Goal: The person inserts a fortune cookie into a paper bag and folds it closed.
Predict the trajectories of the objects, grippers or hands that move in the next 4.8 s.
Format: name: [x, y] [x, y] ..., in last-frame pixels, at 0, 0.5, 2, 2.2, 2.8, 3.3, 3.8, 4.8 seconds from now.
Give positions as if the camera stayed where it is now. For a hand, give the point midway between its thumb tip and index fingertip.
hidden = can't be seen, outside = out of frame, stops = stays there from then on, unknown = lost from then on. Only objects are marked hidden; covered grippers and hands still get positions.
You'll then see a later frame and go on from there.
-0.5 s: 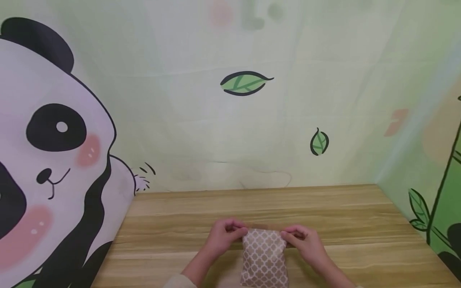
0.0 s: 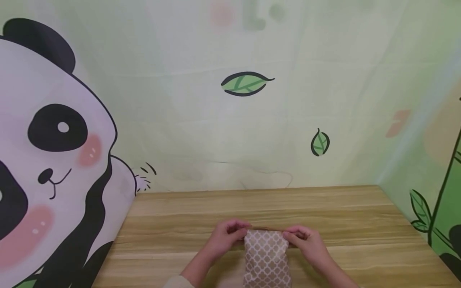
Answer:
left hand: [245, 222] [245, 220] [247, 226] [247, 225] [251, 227] stops
right hand: [277, 227] [276, 227] [263, 223] [259, 227] [257, 228] [263, 230] [266, 234] [273, 235]

